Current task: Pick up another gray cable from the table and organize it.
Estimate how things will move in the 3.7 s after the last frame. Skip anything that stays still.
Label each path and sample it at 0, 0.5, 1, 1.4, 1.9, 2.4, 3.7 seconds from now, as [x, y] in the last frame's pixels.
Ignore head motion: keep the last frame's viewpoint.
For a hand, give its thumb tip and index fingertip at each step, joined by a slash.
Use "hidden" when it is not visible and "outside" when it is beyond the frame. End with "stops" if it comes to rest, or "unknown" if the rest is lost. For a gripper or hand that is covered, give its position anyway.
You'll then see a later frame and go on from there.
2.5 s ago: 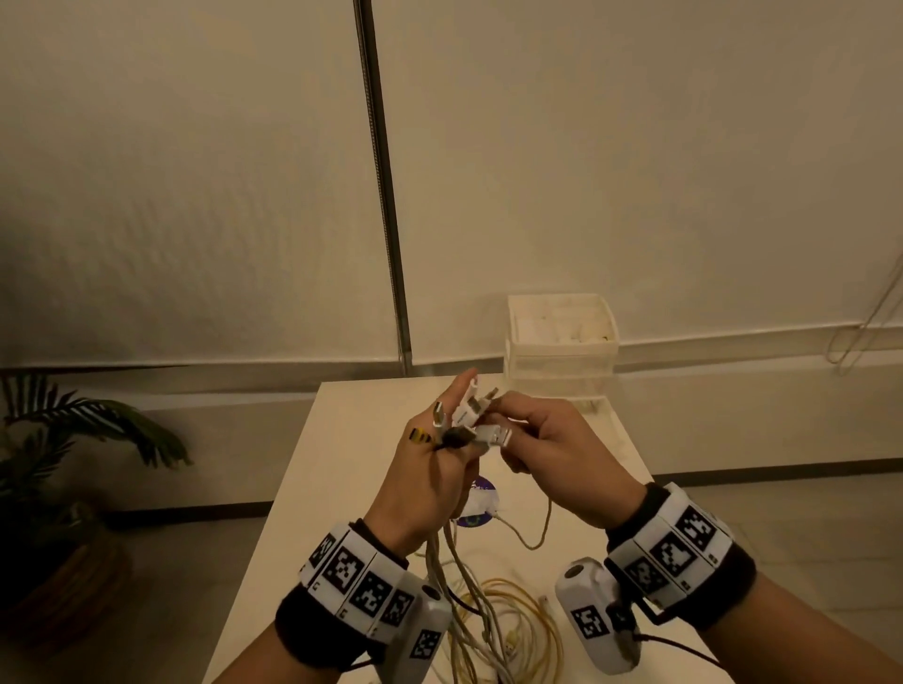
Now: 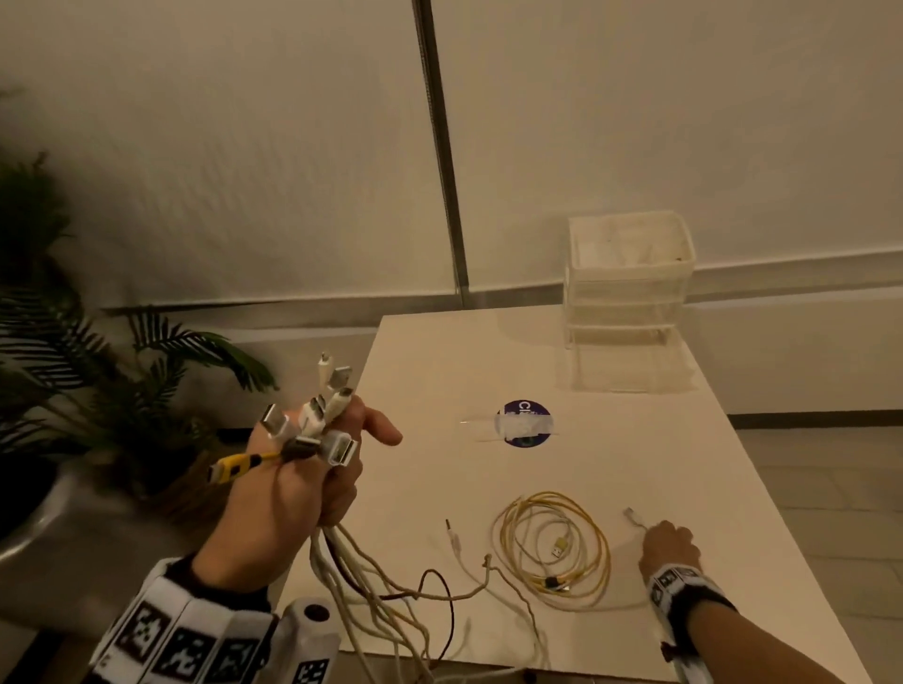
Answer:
bundle of cables: [336, 543] [471, 488] [492, 474] [480, 474] [494, 479] [434, 467] [478, 463]
gray cable: [642, 543] [604, 471] [556, 460] [511, 382] [547, 396] [582, 410] [604, 451]
left hand: [346, 398]/[385, 433] [488, 344]/[510, 407] [496, 345]/[536, 342] [458, 325]/[526, 343] [518, 350]/[559, 356] [490, 342]/[485, 387] [508, 349]/[532, 367]
right hand: [653, 549]/[658, 540] [605, 398]/[598, 391] [518, 380]/[492, 389] [513, 383]/[488, 399] [507, 390]/[486, 398] [592, 404]/[596, 430] [568, 369]/[563, 404]

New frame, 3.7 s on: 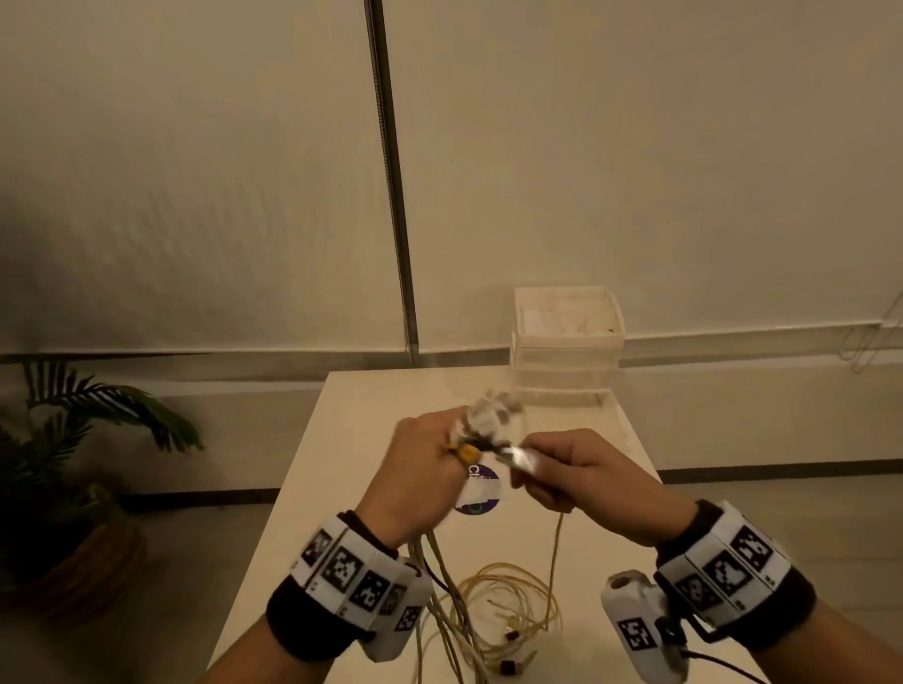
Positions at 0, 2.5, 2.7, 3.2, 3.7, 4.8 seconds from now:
bundle of cables: [432, 553] outside [389, 664] [438, 608] [443, 577] [444, 513]
yellow cable: [508, 604] [508, 604] [508, 604] [551, 615] [594, 543] [472, 496]
left hand: [463, 429]/[487, 448] [349, 553]/[363, 567] [355, 513]/[387, 546] [442, 448]/[407, 513] [447, 441]/[442, 496] [433, 376]/[472, 358]
right hand: [521, 451]/[517, 487] [613, 642]/[597, 641] [555, 626]/[543, 614] [548, 625]/[528, 605] [549, 495]/[547, 505] [460, 402]/[450, 430]

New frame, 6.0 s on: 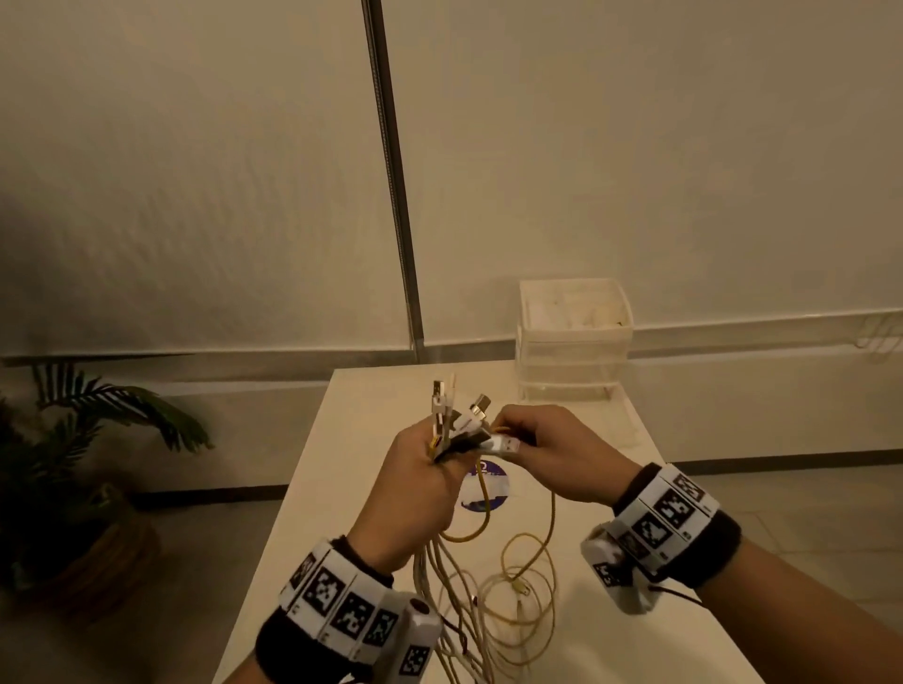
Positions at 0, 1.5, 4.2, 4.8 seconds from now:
bundle of cables: [435, 561] [439, 539] [334, 657] [399, 575]
yellow cable: [547, 536] [558, 509] hidden hidden
thin light gray cable: [514, 609] [514, 609] [516, 596] [531, 550]
left hand: [476, 432]/[489, 449] [472, 405]/[491, 422] [335, 522]/[345, 541] [415, 446]/[442, 457]
right hand: [484, 440]/[490, 452] [483, 401]/[479, 429] [495, 601]/[499, 609] [552, 490]/[549, 498]

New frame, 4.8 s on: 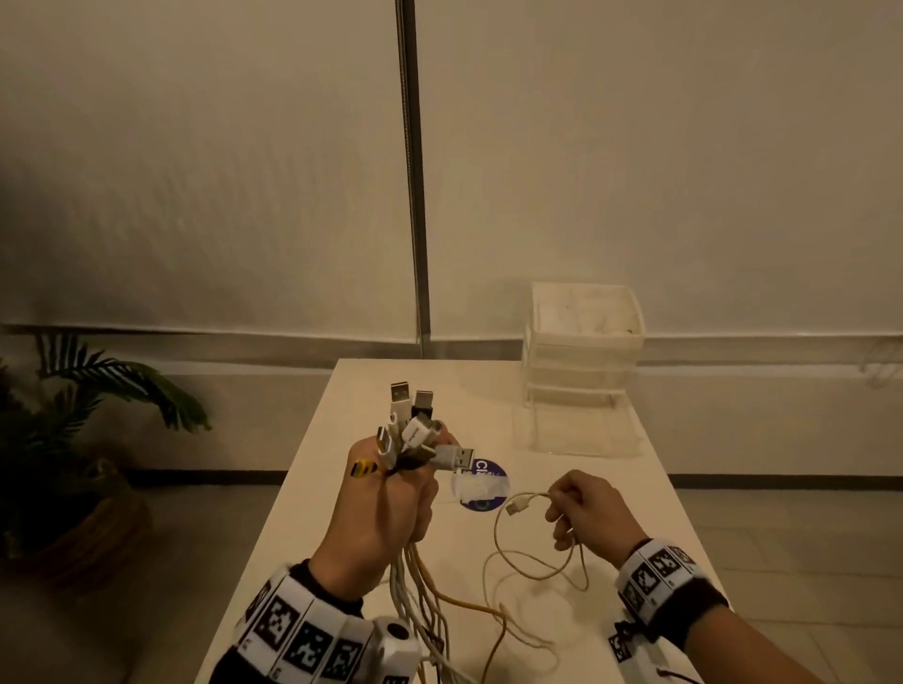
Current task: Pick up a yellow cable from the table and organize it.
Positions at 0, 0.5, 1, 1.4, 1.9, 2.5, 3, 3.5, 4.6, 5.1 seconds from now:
bundle of cables: [411, 571] [406, 552] [459, 528] [428, 492] [466, 560] [462, 568] [460, 548] [490, 570] [446, 538] hidden
thin light gray cable: [533, 553] [524, 534] [492, 529] [489, 506] [534, 533] [533, 563] [627, 536] [556, 522] [555, 484] hidden
left hand: [432, 442]/[459, 454] [426, 428]/[444, 446] [483, 411]/[517, 409] [399, 359]/[407, 406] [524, 445]/[525, 435] [507, 464]/[526, 460] [501, 434]/[507, 405] [534, 454]/[553, 477] [453, 403]/[464, 428] unknown
right hand: [558, 494]/[555, 502] [549, 464]/[548, 478] [486, 433]/[473, 436] [515, 538]/[535, 579] [522, 448]/[520, 473] [533, 441]/[542, 482] [587, 445]/[604, 482] [546, 455]/[545, 495] [618, 532]/[609, 567] unknown

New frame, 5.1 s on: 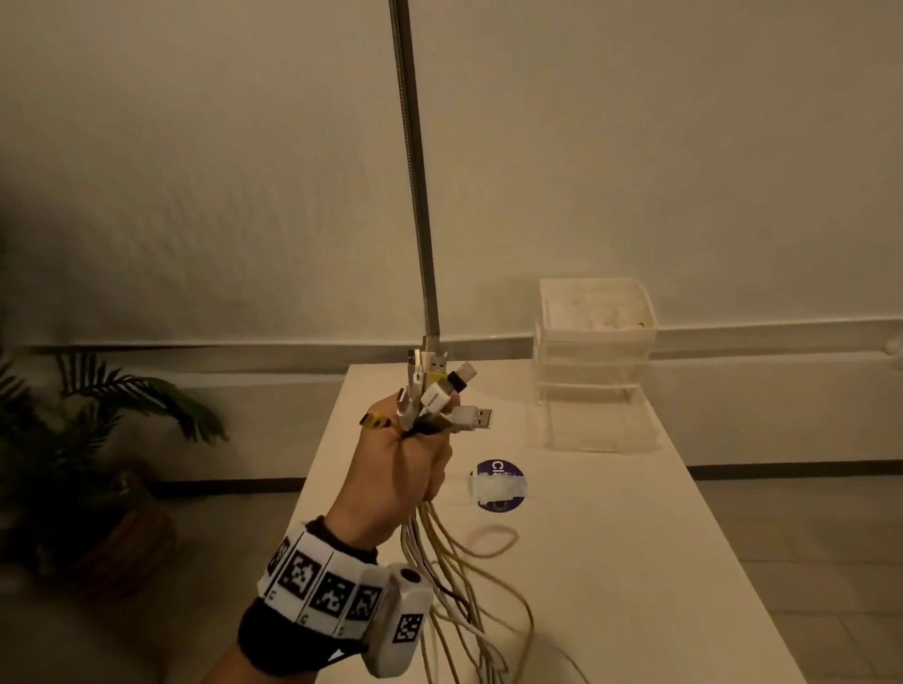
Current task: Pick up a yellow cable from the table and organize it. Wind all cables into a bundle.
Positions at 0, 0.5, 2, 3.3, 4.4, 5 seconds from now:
bundle of cables: hidden hidden [532, 680] [541, 592] [417, 554] [474, 616]

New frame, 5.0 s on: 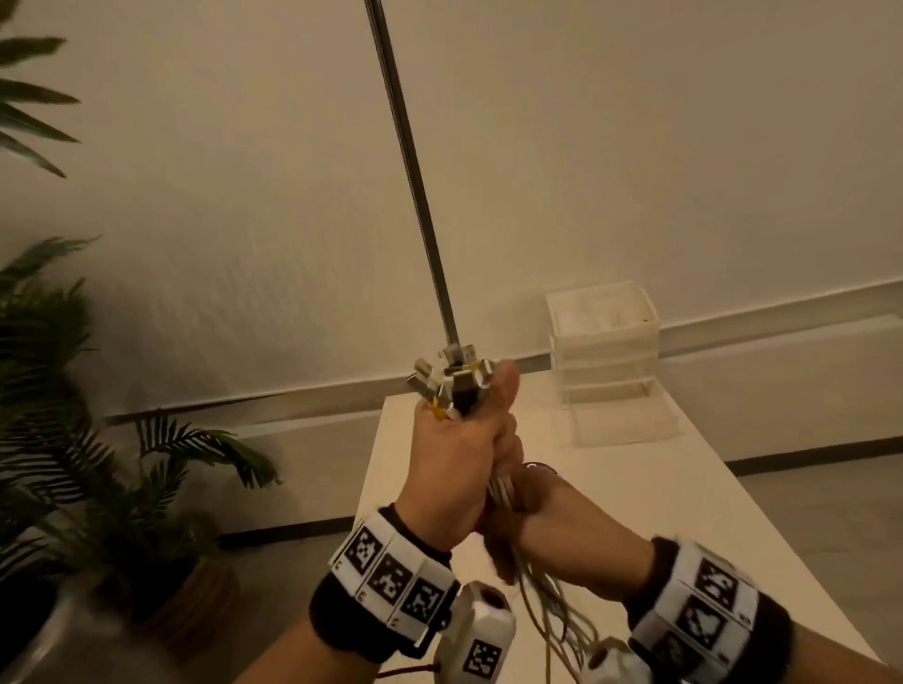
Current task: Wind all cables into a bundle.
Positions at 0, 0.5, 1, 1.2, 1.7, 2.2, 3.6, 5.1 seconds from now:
bundle of cables: [505, 496] [542, 512] [532, 474] [551, 435] [582, 401] [546, 398] [560, 370] [568, 492]
left hand: [523, 367]/[501, 412] [469, 498]/[369, 366] [513, 494]/[496, 505] [470, 432]/[464, 441] [516, 362]/[515, 370] [492, 371]/[507, 367] [544, 378]/[568, 381] [548, 398]/[557, 392]
right hand: [468, 525]/[478, 542] [474, 502]/[536, 518] [519, 511]/[555, 513] [560, 486]/[607, 498] [550, 495]/[544, 453] [519, 453]/[525, 401] [576, 353]/[575, 344] [518, 466]/[506, 338]

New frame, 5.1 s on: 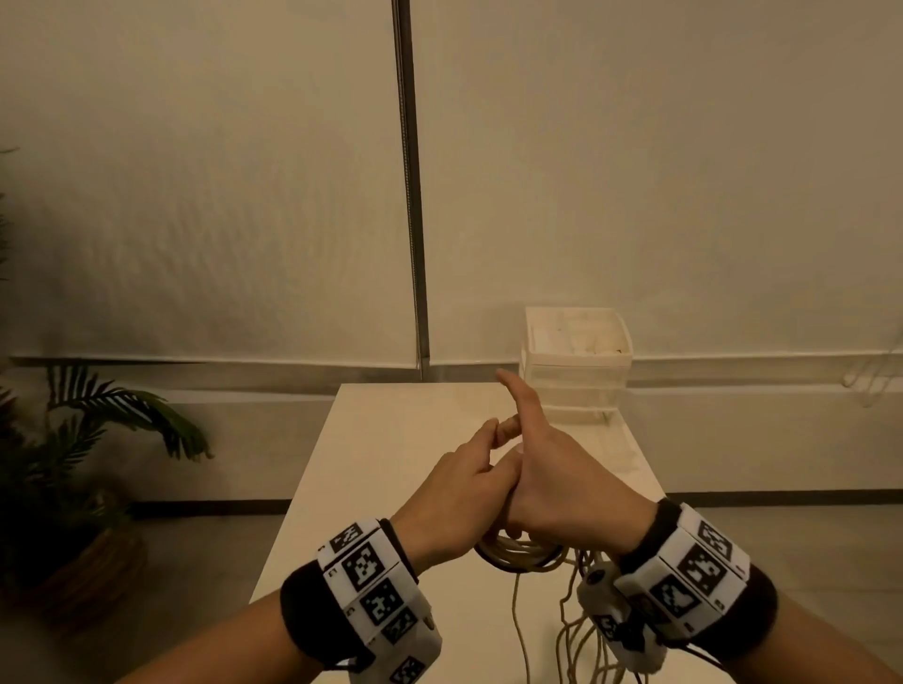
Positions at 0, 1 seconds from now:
bundle of cables: [533, 553] [534, 525]
right hand: [481, 512]/[490, 364] [502, 489]/[499, 371]

